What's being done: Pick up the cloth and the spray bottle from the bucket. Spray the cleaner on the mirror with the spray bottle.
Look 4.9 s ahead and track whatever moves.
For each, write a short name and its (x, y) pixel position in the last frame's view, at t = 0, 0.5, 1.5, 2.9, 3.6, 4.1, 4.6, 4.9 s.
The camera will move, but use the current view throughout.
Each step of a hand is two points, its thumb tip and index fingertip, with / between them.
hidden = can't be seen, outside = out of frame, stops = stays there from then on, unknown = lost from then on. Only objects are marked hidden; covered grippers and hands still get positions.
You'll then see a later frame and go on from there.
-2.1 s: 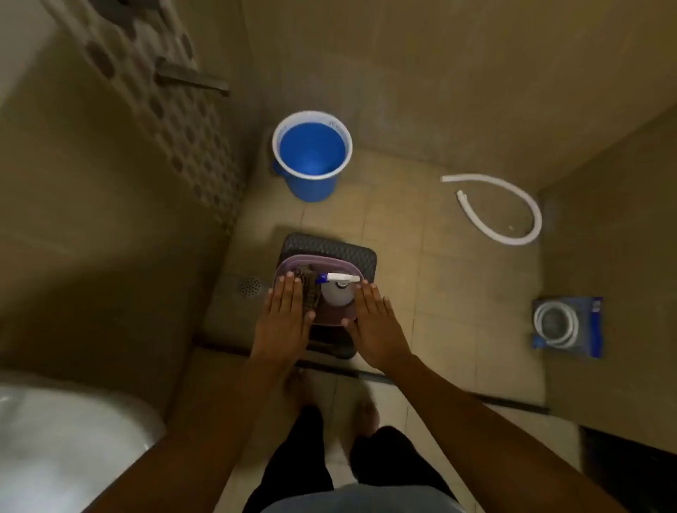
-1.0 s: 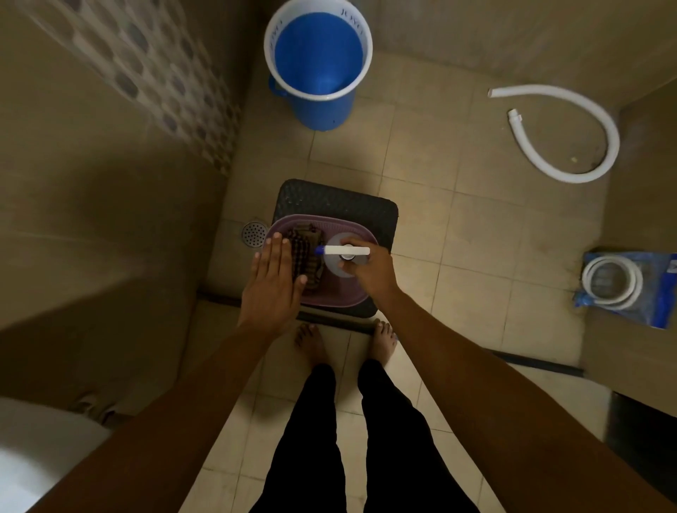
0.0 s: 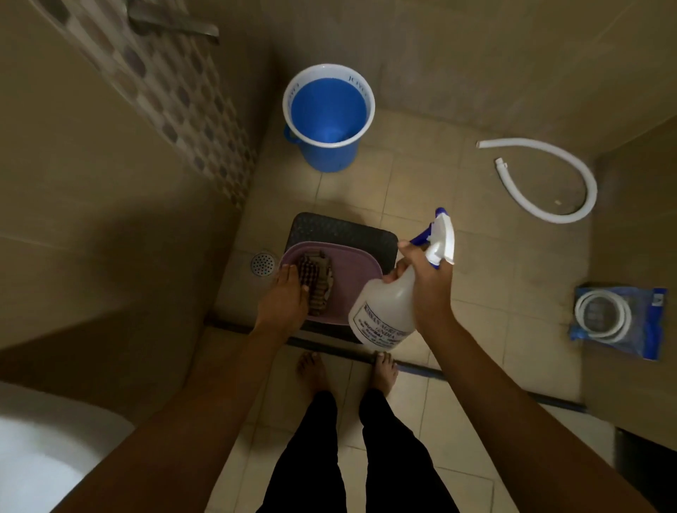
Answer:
white spray bottle with blue nozzle: (394, 299) (393, 317) (387, 317) (401, 295) outside outside hidden hidden
beige plaid cloth: hidden hidden (317, 269) (331, 210) outside hidden hidden hidden
dark checkered cloth: (315, 277) (318, 276) (349, 277) hidden hidden hidden hidden hidden
left hand: (301, 286)/(291, 266) (306, 278)/(301, 279) (311, 278)/(311, 274) (300, 191)/(340, 168) outside unknown
right hand: (398, 246)/(404, 255) (389, 262)/(392, 265) (381, 260)/(386, 251) (405, 214)/(400, 203) outside unknown

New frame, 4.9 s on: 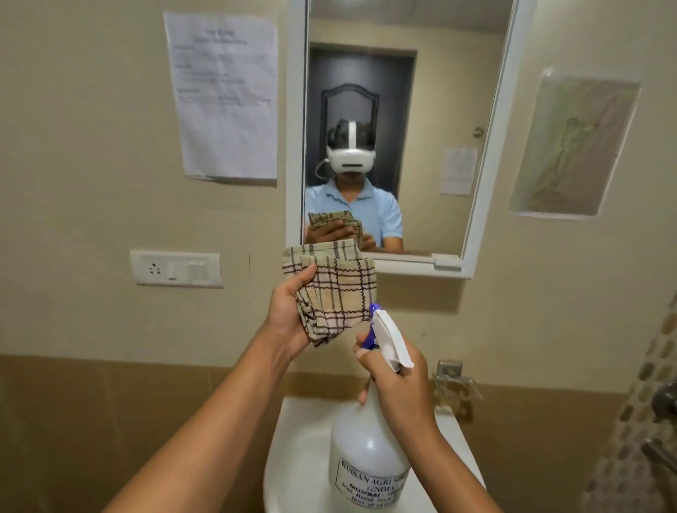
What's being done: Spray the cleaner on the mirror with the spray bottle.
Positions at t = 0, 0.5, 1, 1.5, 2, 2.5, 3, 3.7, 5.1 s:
white spray bottle with blue nozzle: (370, 436) (411, 351) (367, 326) (370, 318) (373, 293) (485, 166) (486, 145) (367, 161) (451, 255)
beige plaid cloth: (332, 290) (361, 221) (353, 198) (332, 193) (329, 189) (333, 159) (346, 120) (293, 136) (323, 179)
left hand: (315, 269)/(347, 268) (348, 198)/(371, 198) (340, 178)/(366, 178) (316, 172)/(342, 170) (315, 167)/(345, 165) (324, 138)/(348, 138) (336, 94)/(359, 93) (272, 112)/(305, 107) (308, 158)/(338, 156)
right hand: (360, 351)/(357, 347) (407, 257)/(402, 277) (355, 232)/(355, 243) (366, 231)/(363, 249) (371, 215)/(367, 221) (512, 36)/(493, 86) (512, 39)/(503, 59) (358, 40)/(356, 78) (459, 167)/(451, 183)

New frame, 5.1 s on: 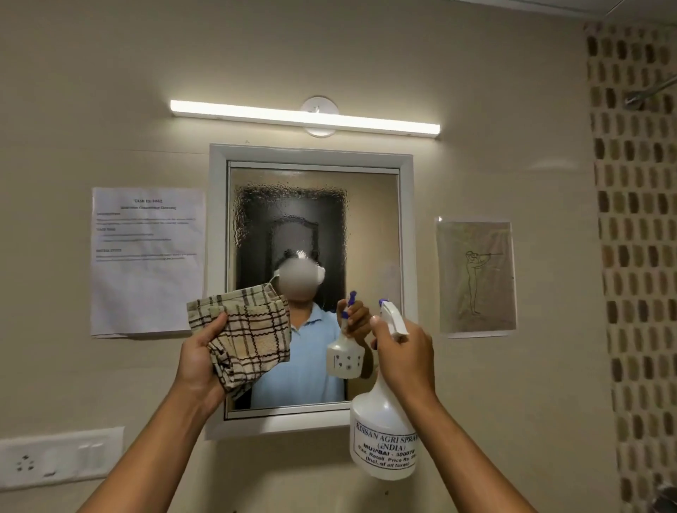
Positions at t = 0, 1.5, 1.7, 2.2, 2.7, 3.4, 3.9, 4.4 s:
white spray bottle with blue nozzle: (384, 413) (409, 496) outside outside outside outside outside outside
beige plaid cloth: (243, 336) (252, 365) (241, 368) (178, 372) (191, 382) (299, 411) (471, 451) outside
left hand: (227, 315)/(258, 311) (237, 348)/(263, 342) (224, 353)/(252, 345) (154, 354)/(195, 345) (171, 362)/(209, 353) (285, 388)/(313, 383) (446, 424)/(483, 425) outside
right hand: (377, 315)/(372, 331) (405, 384)/(404, 411) (374, 402)/(374, 430) (234, 432)/(244, 468) (339, 435)/(342, 473) (415, 428)/(427, 469) (569, 441)/(569, 467) outside

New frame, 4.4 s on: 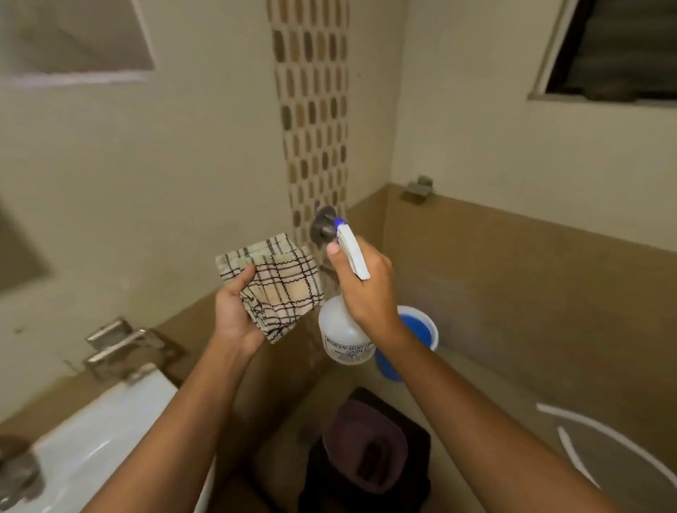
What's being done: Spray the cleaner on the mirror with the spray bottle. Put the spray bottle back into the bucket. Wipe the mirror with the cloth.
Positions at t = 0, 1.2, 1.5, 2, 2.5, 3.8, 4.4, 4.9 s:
white spray bottle with blue nozzle: (345, 317) (346, 408) (347, 420) (343, 420) (348, 422) hidden hidden hidden
beige plaid cloth: (274, 285) (309, 367) (311, 382) (308, 385) (308, 390) (172, 327) outside outside
left hand: (256, 268)/(283, 259) (302, 356)/(315, 349) (303, 369)/(316, 367) (301, 373)/(315, 368) (300, 376)/(312, 375) (168, 307)/(162, 298) outside unknown
right hand: (334, 241)/(337, 258) (348, 402)/(355, 396) (348, 411)/(354, 404) (349, 416)/(341, 410) (353, 426)/(344, 419) (186, 309)/(161, 310) outside unknown

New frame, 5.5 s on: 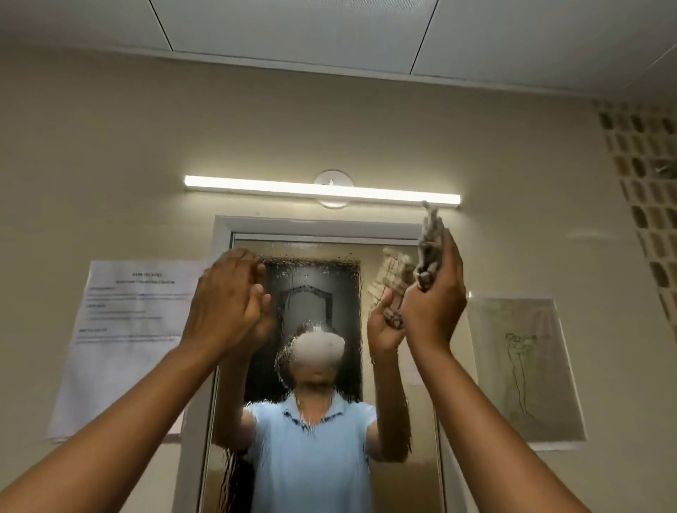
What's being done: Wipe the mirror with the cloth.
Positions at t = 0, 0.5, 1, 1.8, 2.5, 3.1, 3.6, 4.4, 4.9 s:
beige plaid cloth: (428, 249) (348, 258) (374, 267) (258, 261) (379, 271) (255, 285) (293, 324) (381, 332) (251, 278)
left hand: (257, 287)/(252, 257) (229, 290)/(225, 239) (221, 289)/(222, 242) (224, 286)/(220, 244) (214, 298)/(219, 250) (221, 305)/(219, 263) (201, 338)/(210, 287) (199, 354)/(209, 297) (201, 349)/(210, 298)
right hand: (422, 283)/(446, 230) (315, 284)/(334, 234) (357, 289)/(370, 244) (234, 291)/(242, 241) (344, 289)/(374, 252) (227, 316)/(239, 269) (279, 367)/(282, 315) (346, 357)/(372, 315) (212, 308)/(238, 263)

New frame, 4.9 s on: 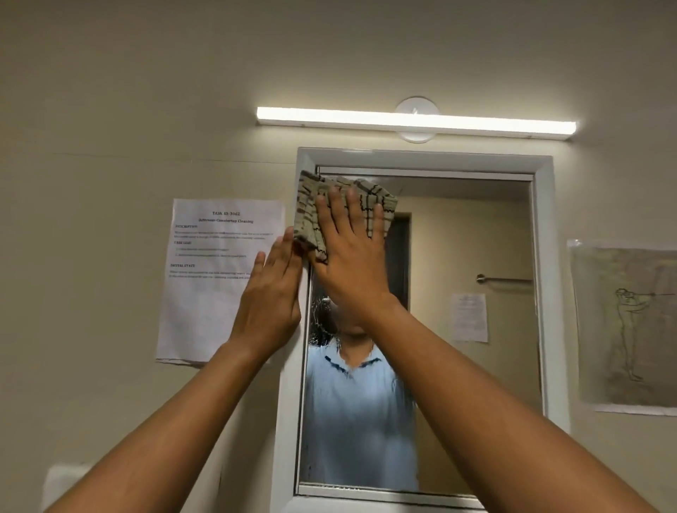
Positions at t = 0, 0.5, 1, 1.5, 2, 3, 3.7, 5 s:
beige plaid cloth: (341, 214) (340, 324) (479, 273) (484, 335) (351, 277) (498, 337) (382, 340) (513, 404)
left hand: (290, 285)/(299, 234) (311, 302)/(295, 253) (294, 323)/(301, 266) (299, 334)/(300, 275) (297, 332)/(298, 286) (305, 372)/(299, 315) (303, 383)/(296, 330) (289, 428)/(289, 366)
right hand: (304, 244)/(325, 197) (322, 362)/(321, 311) (450, 305)/(468, 257) (442, 363)/(474, 316) (318, 314)/(332, 265) (470, 370)/(486, 320) (345, 375)/(365, 323) (478, 438)/(504, 381)

